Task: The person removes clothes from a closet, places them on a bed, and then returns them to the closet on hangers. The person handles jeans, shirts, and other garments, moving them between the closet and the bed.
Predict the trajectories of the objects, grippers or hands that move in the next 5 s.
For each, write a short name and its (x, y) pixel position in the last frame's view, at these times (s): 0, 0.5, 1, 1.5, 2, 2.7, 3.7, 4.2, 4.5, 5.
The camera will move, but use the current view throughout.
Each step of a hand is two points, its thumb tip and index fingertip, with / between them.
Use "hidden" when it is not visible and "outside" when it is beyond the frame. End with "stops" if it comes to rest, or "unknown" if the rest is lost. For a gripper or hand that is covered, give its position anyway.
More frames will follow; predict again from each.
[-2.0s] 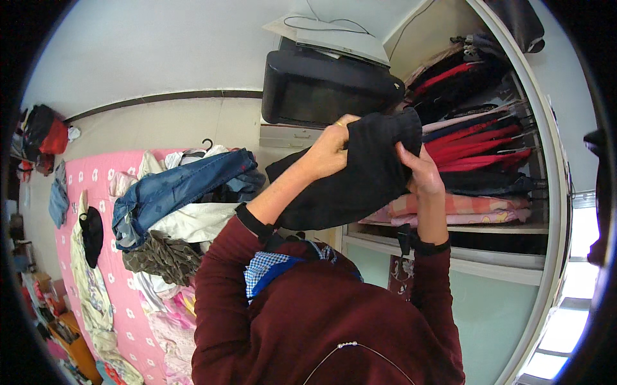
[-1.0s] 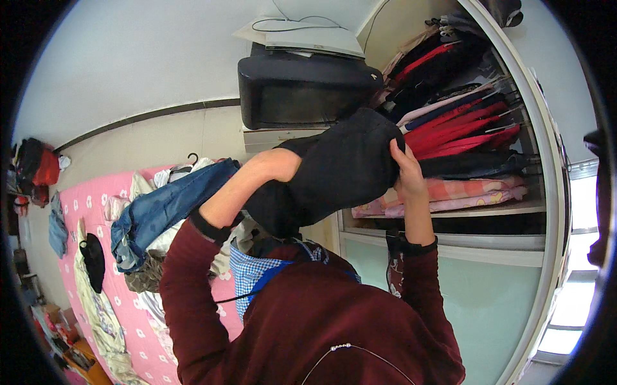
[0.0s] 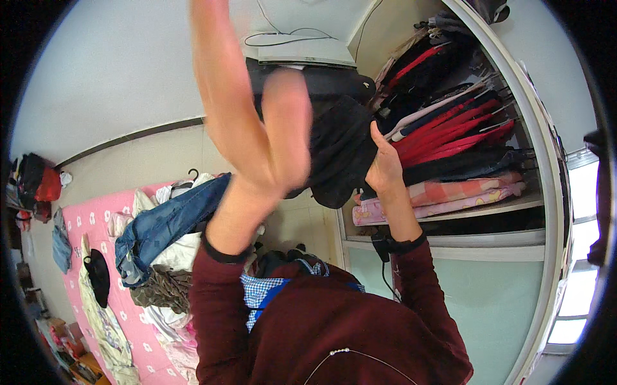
black skirt: (339, 149) (338, 163) (329, 186) (349, 174) (331, 189) (306, 144) (311, 108) (290, 110) (285, 96) (285, 84)
left hand: (338, 83)/(308, 20) (326, 123)/(329, 111) (283, 86)/(290, 91) (301, 175)/(306, 155) (369, 176)/(363, 152) (249, 90)/(245, 74) (226, 12)/outside outside outside outside
right hand: (375, 122)/(349, 116) (386, 127)/(363, 122) (374, 147)/(361, 147) (395, 137)/(379, 130) (376, 161)/(361, 159) (393, 123)/(399, 116) (413, 44)/(430, 39) (414, 9)/outside unknown

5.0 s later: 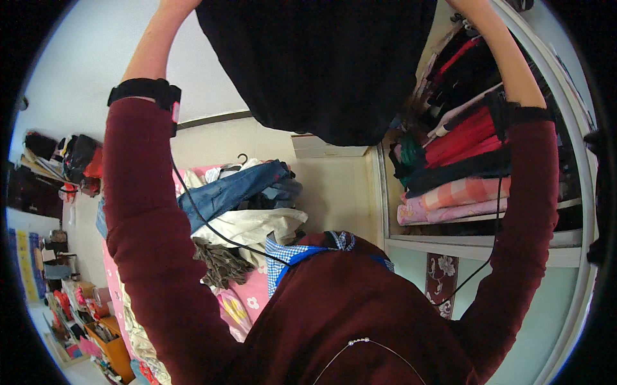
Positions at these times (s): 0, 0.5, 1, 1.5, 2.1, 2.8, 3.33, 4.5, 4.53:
black skirt: (318, 60) (329, 50) (321, 58) (343, 67) (405, 148) (379, 154) (355, 158) (354, 132) (346, 126)
left hand: outside outside outside (290, 42)/(296, 17) (455, 224)/(458, 212) (438, 228)/(445, 210) (422, 212)/(421, 202) (359, 133)/(354, 126) (355, 128)/(349, 120)
right hand: outside outside outside (447, 12)/(453, 7) (457, 69)/(459, 66) (422, 68)/(417, 64) (406, 74)/(404, 64) (400, 110)/(398, 100) (395, 109)/(391, 99)

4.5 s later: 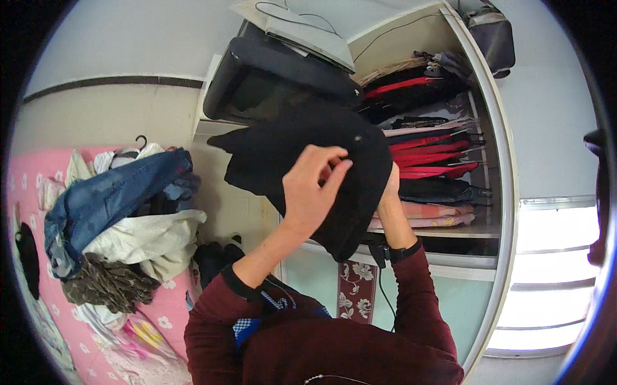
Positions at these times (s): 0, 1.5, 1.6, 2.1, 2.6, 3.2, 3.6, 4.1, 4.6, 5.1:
black skirt: (308, 149) (301, 206) (294, 220) (276, 276) (273, 272) (296, 227) (316, 188) (278, 177) (102, 250) (128, 225)
left hand: (348, 171)/(345, 161) (240, 233)/(253, 217) (238, 250)/(253, 234) (250, 309)/(258, 295) (250, 311)/(256, 297) (249, 226)/(250, 211) (274, 171)/(268, 159) (277, 198)/(257, 165) unknown
right hand: (376, 151)/(372, 136) (365, 228)/(364, 220) (361, 246)/(361, 240) (347, 305)/(344, 301) (344, 308)/(341, 300) (348, 234)/(358, 231) (370, 200)/(378, 198) (297, 207)/(294, 184) (281, 175)/(273, 173) (319, 160)/(313, 157)

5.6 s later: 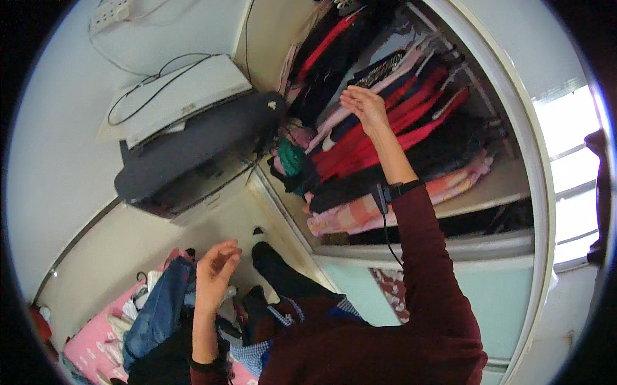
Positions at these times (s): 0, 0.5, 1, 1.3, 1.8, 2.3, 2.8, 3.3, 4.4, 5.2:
grey garment with white ruffles: hidden outside outside outside outside (408, 25) (337, 80) (342, 111) outside hidden
left hand: (237, 258)/(236, 245) (290, 159)/(292, 148) (326, 115)/(329, 109) (319, 108)/(321, 104) (320, 111)/(323, 107) (325, 108)/(329, 105) (334, 75)/(340, 89) (334, 137)/(338, 126) outside (309, 141)/(311, 128)
right hand: (353, 92)/(348, 88) (366, 24)/(373, 23) outside outside (415, 7)/outside (424, 36)/(427, 35) (359, 123)/(361, 123) (385, 130)/(373, 133) (211, 191)/(211, 199) (372, 3)/(374, 12)

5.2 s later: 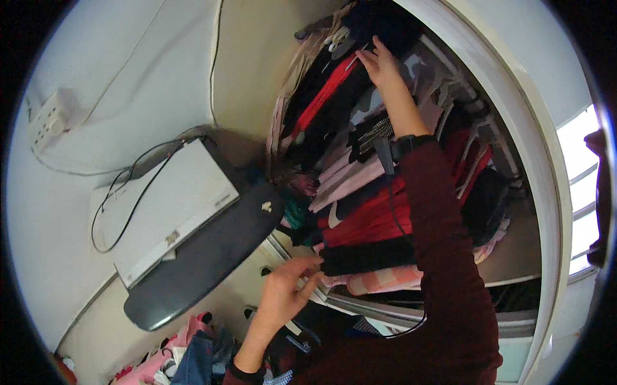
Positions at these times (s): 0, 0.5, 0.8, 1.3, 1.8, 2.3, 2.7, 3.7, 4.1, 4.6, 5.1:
fuzzy navy sweater: (381, 24) (395, 20) (435, 37) (429, 97) (398, 225) (349, 279) (353, 322) (399, 335) (386, 338) outside outside
black studded garment: (371, 137) (371, 137) (371, 137) (371, 137) (371, 137) (371, 137) (371, 137) hidden hidden hidden (268, 320)
left hand: (317, 278)/(318, 261) (313, 242)/(313, 231) (312, 243)/(312, 234) (314, 248)/(320, 244) (338, 220)/(345, 221) (297, 351)/(295, 339) (270, 381)/(262, 371) (379, 347)/(367, 325) (352, 370)/(349, 362) outside outside
right hand: (371, 37)/(372, 45) (375, 11)/(380, 19) (446, 38)/(434, 29) (440, 149)/(439, 129) (374, 293)/(361, 277) (410, 255)/(385, 256) (441, 134)/(423, 129) outside/(335, 380) (420, 293)/(402, 276) (415, 314)/(413, 284) (361, 306)/(354, 287)

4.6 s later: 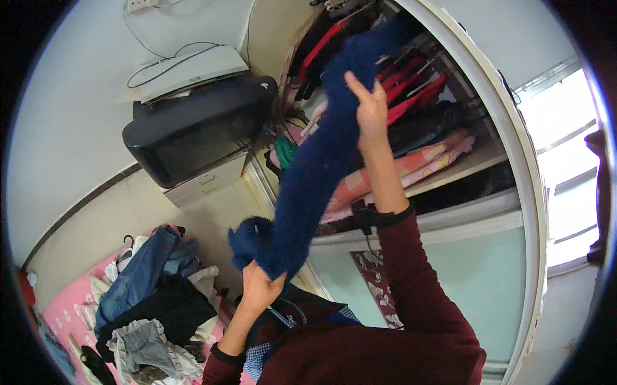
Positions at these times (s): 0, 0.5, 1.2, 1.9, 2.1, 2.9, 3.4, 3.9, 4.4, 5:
fuzzy navy sweater: (313, 168) (284, 225) (275, 221) (247, 237) (283, 228) (309, 242) (323, 192) (281, 169) (268, 178) (140, 380)
white plastic hanger: hidden (239, 186) (216, 274) hidden hidden (256, 260) (225, 249) (180, 243) hidden hidden
black studded garment: hidden (236, 213) (244, 259) hidden hidden (238, 256) (201, 273) (193, 282) (98, 313) hidden
left hand: (284, 269)/(282, 255) (260, 300)/(254, 288) (316, 323)/(298, 309) (297, 355)/(292, 288) (180, 264)/(187, 253) (244, 284)/(230, 269) (210, 272)/(196, 259) (167, 290)/(162, 281) (62, 320)/(61, 308) unknown
right hand: (349, 75)/(349, 66) (321, 138)/(320, 137) (411, 164)/(402, 126) (358, 220)/(356, 159) (345, 221)/(343, 158) (358, 237)/(364, 159) (423, 167)/(439, 93) (353, 90)/(366, 49) (289, 145)/(287, 121) (134, 340)/(110, 318)

